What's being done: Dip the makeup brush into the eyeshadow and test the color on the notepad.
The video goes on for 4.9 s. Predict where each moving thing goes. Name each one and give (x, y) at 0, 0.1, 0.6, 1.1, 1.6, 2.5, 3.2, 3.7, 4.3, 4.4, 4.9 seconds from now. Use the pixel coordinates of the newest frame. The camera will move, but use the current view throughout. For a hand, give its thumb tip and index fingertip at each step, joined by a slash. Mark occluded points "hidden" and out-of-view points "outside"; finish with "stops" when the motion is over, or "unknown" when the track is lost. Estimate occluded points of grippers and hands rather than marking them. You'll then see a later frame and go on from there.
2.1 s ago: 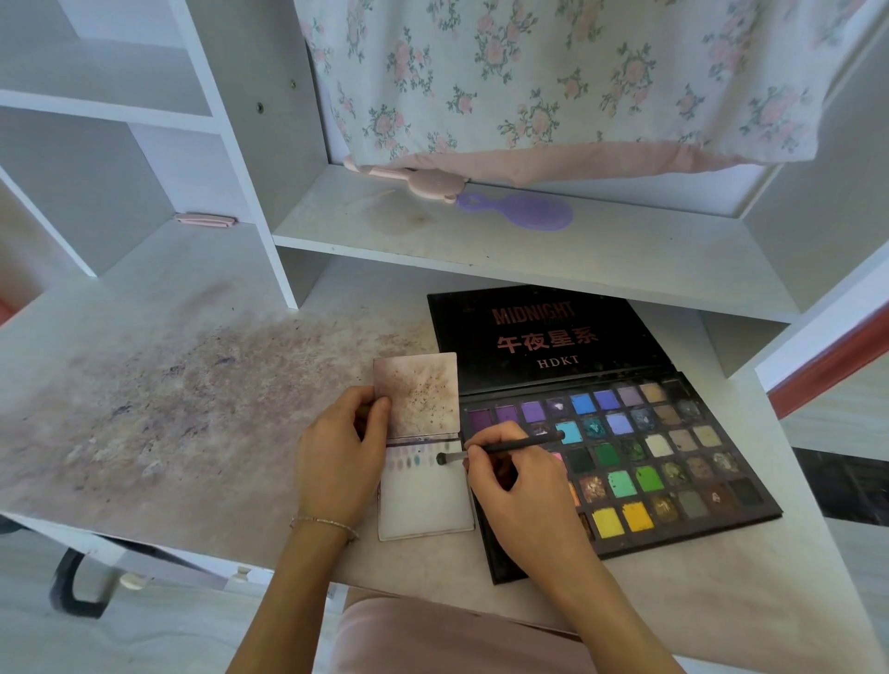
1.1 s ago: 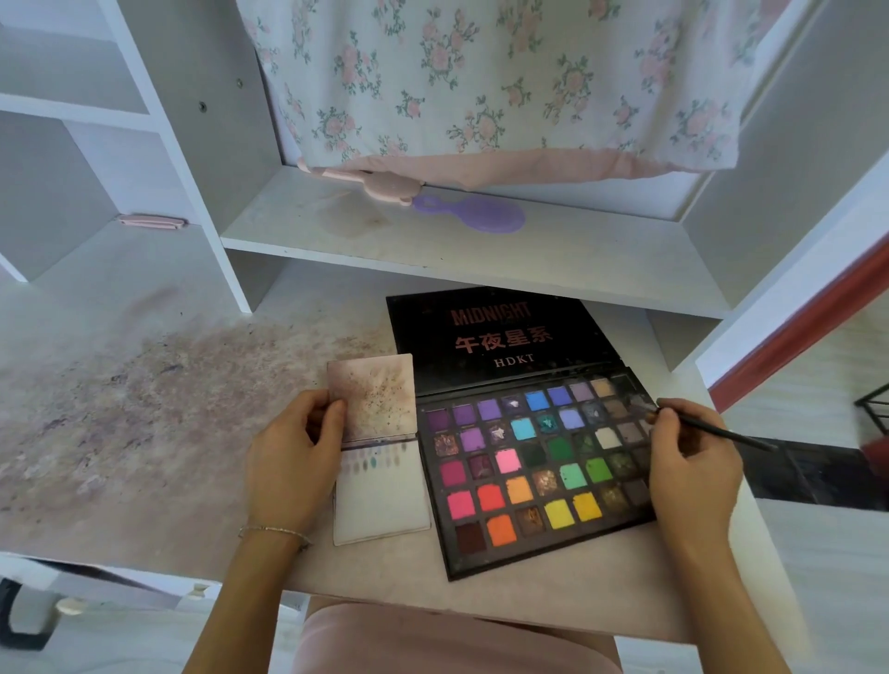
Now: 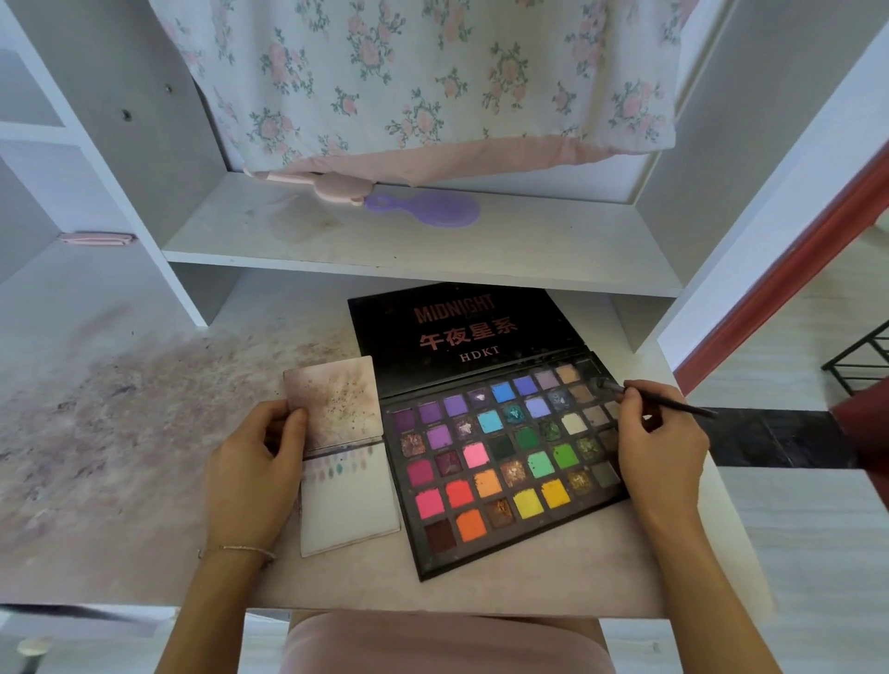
black makeup brush: (657, 399) (660, 400) (602, 416) (434, 444) (427, 451) (425, 453) (459, 442) (469, 423) (452, 429) (452, 427) (472, 426)
black eyeshadow palette: (497, 418) (497, 418) (497, 418) (497, 418) (497, 418) (497, 418) (504, 401) stops
right hand: (633, 390)/(622, 384) (638, 389)/(627, 384) (561, 407)/(554, 406) (398, 445)/(388, 455) (392, 454)/(385, 463) (392, 454)/(384, 462) (416, 433)/(399, 433) (435, 433)/(418, 429) (429, 435)/(415, 434) stops

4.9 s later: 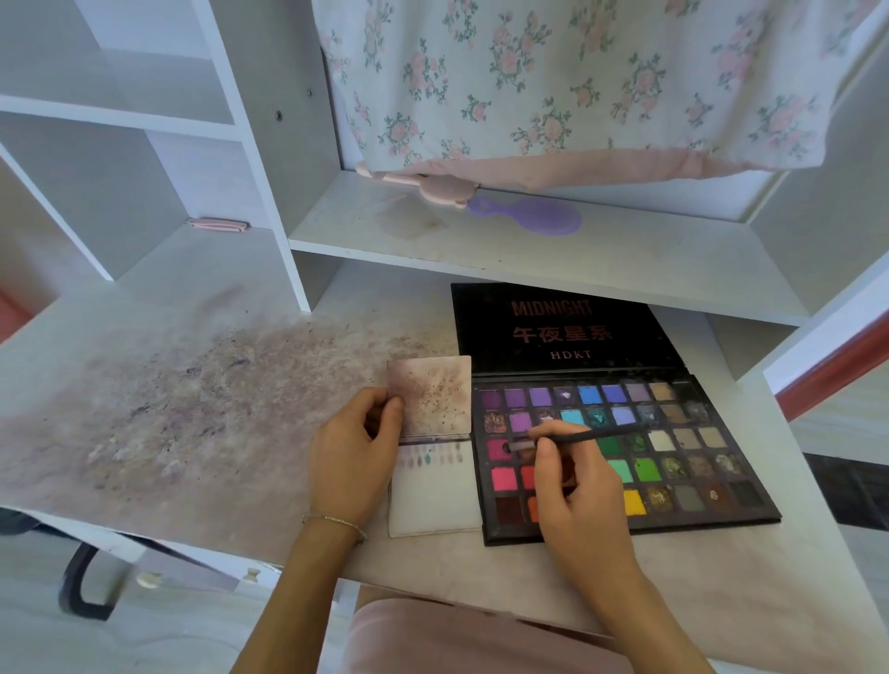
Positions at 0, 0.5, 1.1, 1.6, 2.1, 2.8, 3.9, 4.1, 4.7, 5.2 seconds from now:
black makeup brush: (575, 436) (453, 457) (441, 465) (442, 464) (475, 461) (605, 459) (551, 463) (482, 462) (462, 464) (464, 463)
right hand: (535, 442)/(517, 440) (422, 463)/(407, 460) (409, 467)/(402, 466) (412, 467)/(400, 463) (441, 460)/(421, 452) (557, 447)/(546, 444) (498, 452)/(491, 451) (441, 462)/(430, 460) (429, 469)/(420, 470) (429, 467)/(420, 467)

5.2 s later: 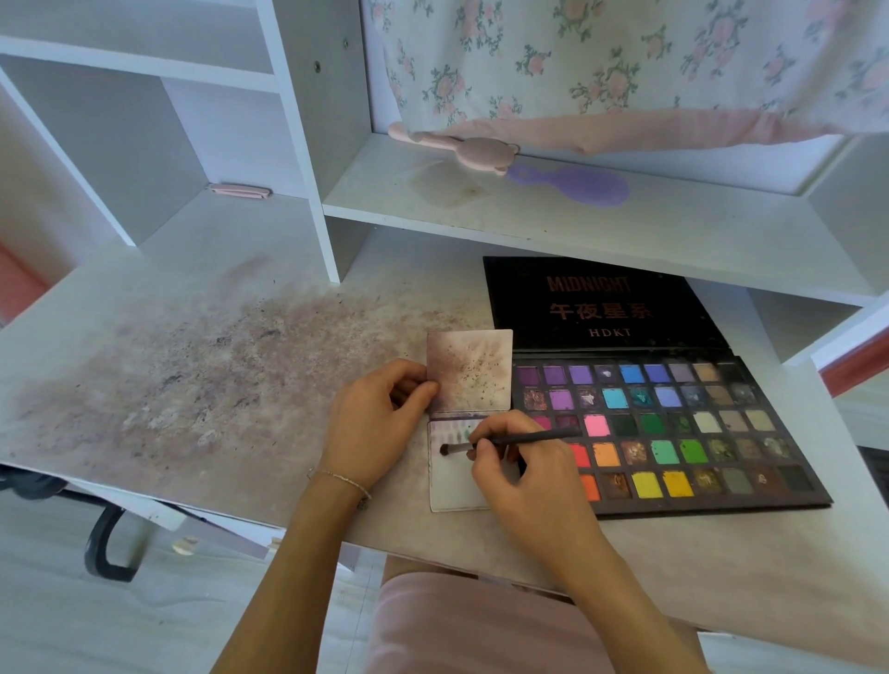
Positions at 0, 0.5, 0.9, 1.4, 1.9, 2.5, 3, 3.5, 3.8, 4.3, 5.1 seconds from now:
black makeup brush: (510, 439) (507, 439) (531, 443) (663, 436) (687, 443) (687, 440) (664, 447) (526, 453) (520, 455) (520, 459) (531, 457)
right hand: (472, 443)/(466, 443) (472, 443)/(468, 443) (490, 442)/(480, 443) (608, 409)/(600, 405) (629, 430)/(623, 427) (627, 434)/(632, 430) (603, 430)/(605, 430) (486, 452)/(484, 451) (482, 454)/(475, 451) (484, 458)/(477, 455) (492, 454)/(486, 454)

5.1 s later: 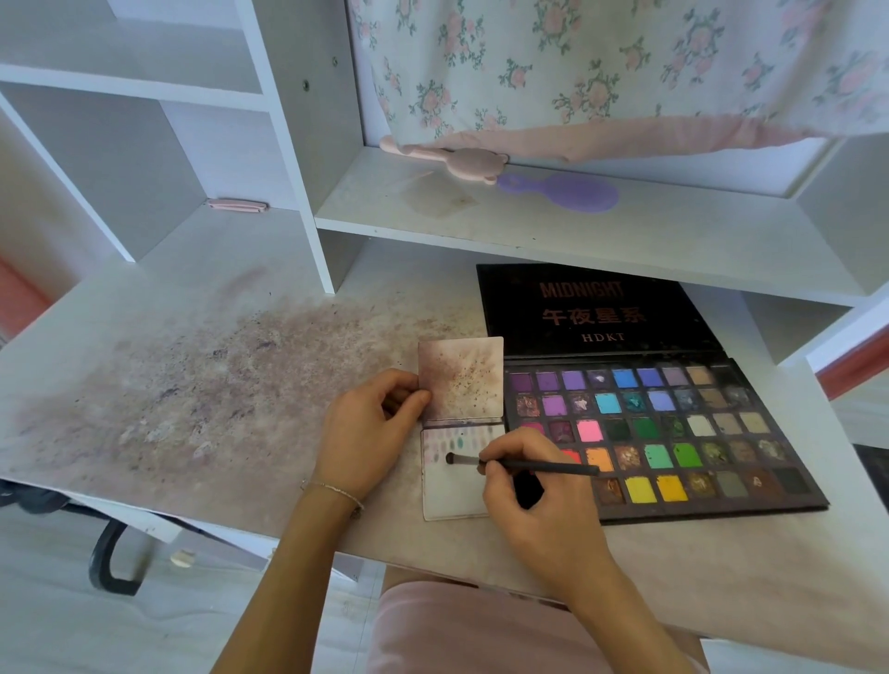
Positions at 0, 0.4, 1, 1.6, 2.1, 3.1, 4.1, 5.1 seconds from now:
black makeup brush: (521, 464) (614, 457) (712, 444) (706, 443) (704, 451) (518, 463) (518, 461) (749, 439)
right hand: (483, 462)/(476, 462) (571, 437)/(547, 420) (650, 429)/(649, 430) (644, 430)/(644, 435) (635, 435)/(636, 434) (477, 462)/(473, 462) (475, 460)/(474, 459) (689, 425)/(676, 421)

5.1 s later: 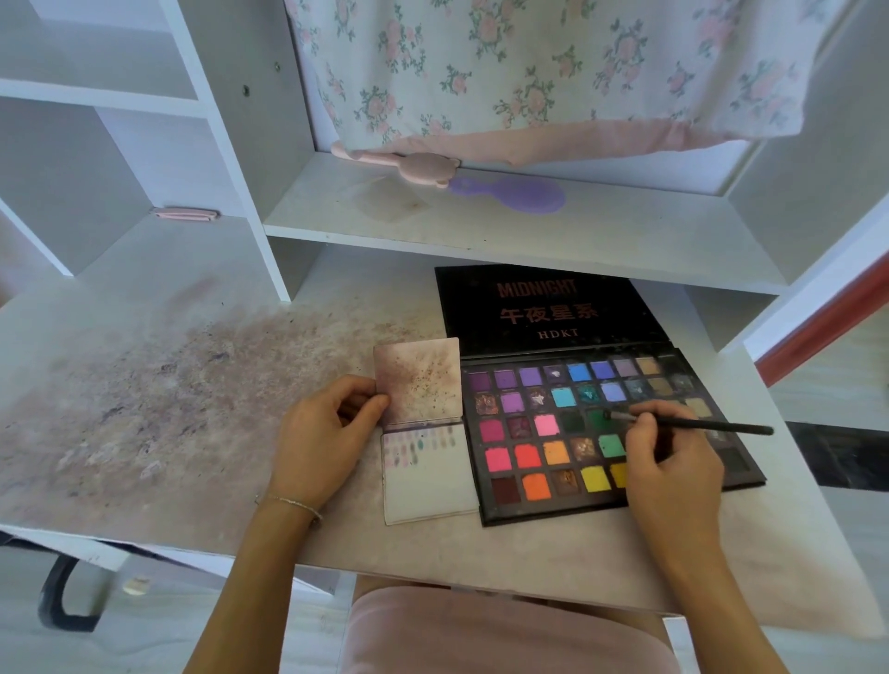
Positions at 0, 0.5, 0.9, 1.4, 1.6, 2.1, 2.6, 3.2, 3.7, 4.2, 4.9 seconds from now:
black makeup brush: (689, 422) (676, 422) (674, 423) (582, 423) (506, 444) (484, 454) (484, 456) (484, 454) (517, 454) (689, 435) (704, 431)
right hand: (636, 413)/(624, 410) (626, 414)/(618, 415) (626, 416)/(620, 415) (530, 419)/(527, 427) (463, 446)/(460, 445) (442, 456)/(439, 454) (444, 458)/(445, 458) (442, 456)/(441, 455) (471, 451)/(463, 446) (633, 419)/(627, 414) (658, 417)/(650, 416)

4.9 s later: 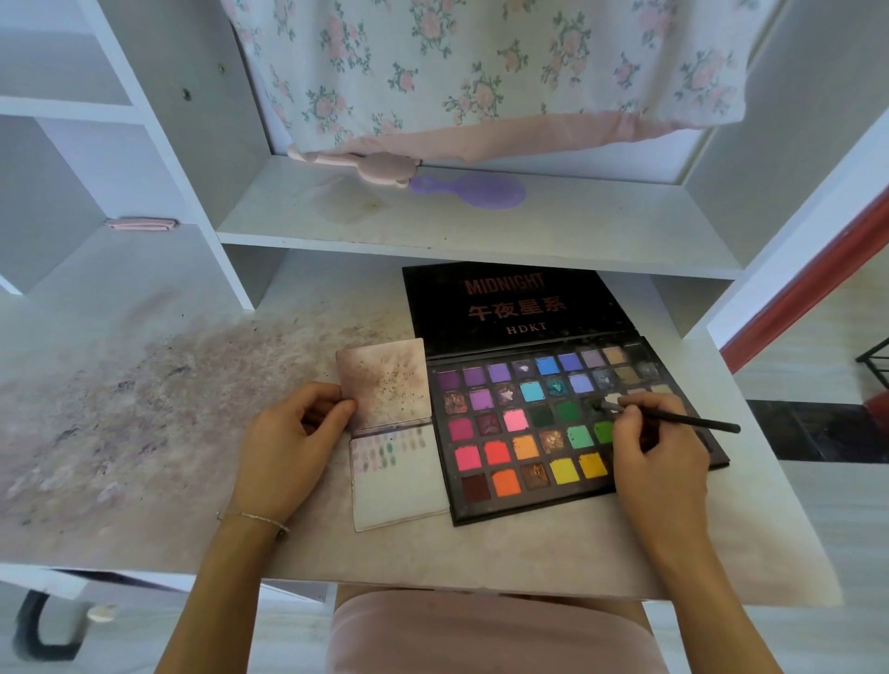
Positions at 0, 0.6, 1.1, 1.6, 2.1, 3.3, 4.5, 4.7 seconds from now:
black makeup brush: (667, 417) (661, 417) (537, 448) (462, 449) (459, 453) (461, 450) (672, 435) (672, 433)
right hand: (623, 406)/(614, 406) (622, 407)/(610, 401) (491, 443)/(479, 447) (422, 455)/(413, 447) (420, 458)/(413, 451) (421, 452)/(416, 452) (635, 415)/(631, 405) (636, 412)/(633, 400)

